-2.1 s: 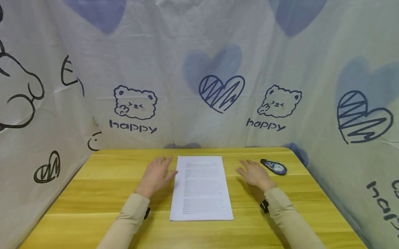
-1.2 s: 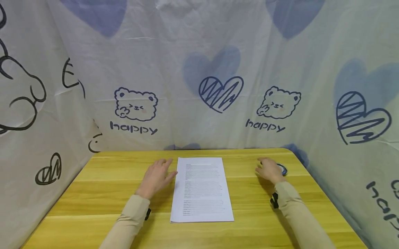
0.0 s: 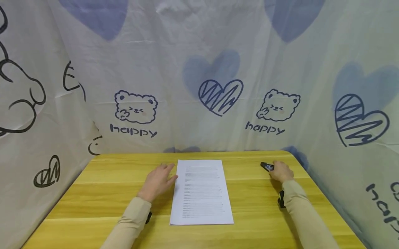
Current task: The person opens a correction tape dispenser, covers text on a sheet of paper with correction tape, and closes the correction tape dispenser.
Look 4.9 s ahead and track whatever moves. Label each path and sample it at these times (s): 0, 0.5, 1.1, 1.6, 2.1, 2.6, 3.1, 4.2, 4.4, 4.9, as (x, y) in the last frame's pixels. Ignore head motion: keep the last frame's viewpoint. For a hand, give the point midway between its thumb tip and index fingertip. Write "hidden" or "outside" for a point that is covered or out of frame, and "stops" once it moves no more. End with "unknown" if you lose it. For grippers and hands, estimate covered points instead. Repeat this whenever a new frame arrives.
blue correction tape dispenser: (270, 167) (270, 167) (267, 169) (261, 169) (250, 168) (238, 166) (231, 166) (215, 168) (212, 170) (210, 171)
small dark correction tape cap: (263, 165) (264, 163) (262, 164) (255, 165) (244, 165) (230, 163) (222, 162) (205, 166) (202, 168) (198, 171)
left hand: (176, 168) (177, 170) (176, 172) (177, 172) (178, 174) (180, 172) (183, 174) (188, 170) (191, 170) (195, 169)
right hand: (267, 165) (267, 167) (264, 169) (256, 168) (245, 168) (232, 166) (224, 166) (211, 167) (209, 170) (206, 173)

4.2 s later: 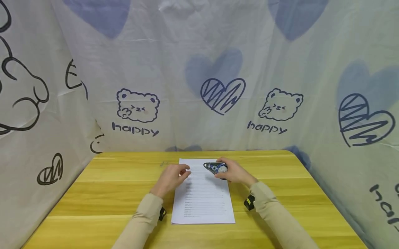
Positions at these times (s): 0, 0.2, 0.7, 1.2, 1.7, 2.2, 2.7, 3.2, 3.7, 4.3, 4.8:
blue correction tape dispenser: (217, 168) (214, 170) (210, 171) (208, 172) (208, 171) (209, 176) (208, 176) (208, 165) (209, 164) (213, 160) (215, 160)
small dark correction tape cap: (206, 165) (203, 167) (199, 170) (195, 172) (193, 171) (194, 175) (193, 176) (193, 167) (194, 166) (190, 165) (189, 168)
left hand: (190, 169) (193, 169) (197, 168) (200, 171) (202, 169) (202, 174) (201, 174) (198, 166) (198, 165) (194, 163) (194, 167)
right hand: (213, 167) (211, 170) (208, 172) (205, 173) (203, 172) (203, 176) (203, 175) (203, 165) (204, 164) (208, 160) (211, 160)

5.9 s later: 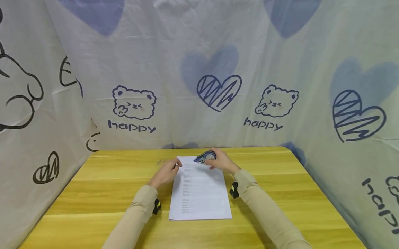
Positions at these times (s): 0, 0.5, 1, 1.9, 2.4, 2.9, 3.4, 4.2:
blue correction tape dispenser: (206, 157) (203, 157) (203, 159) (201, 163) stops
left hand: (180, 164) (183, 167) (187, 172) (188, 177) stops
right hand: (205, 154) (202, 154) (200, 159) stops

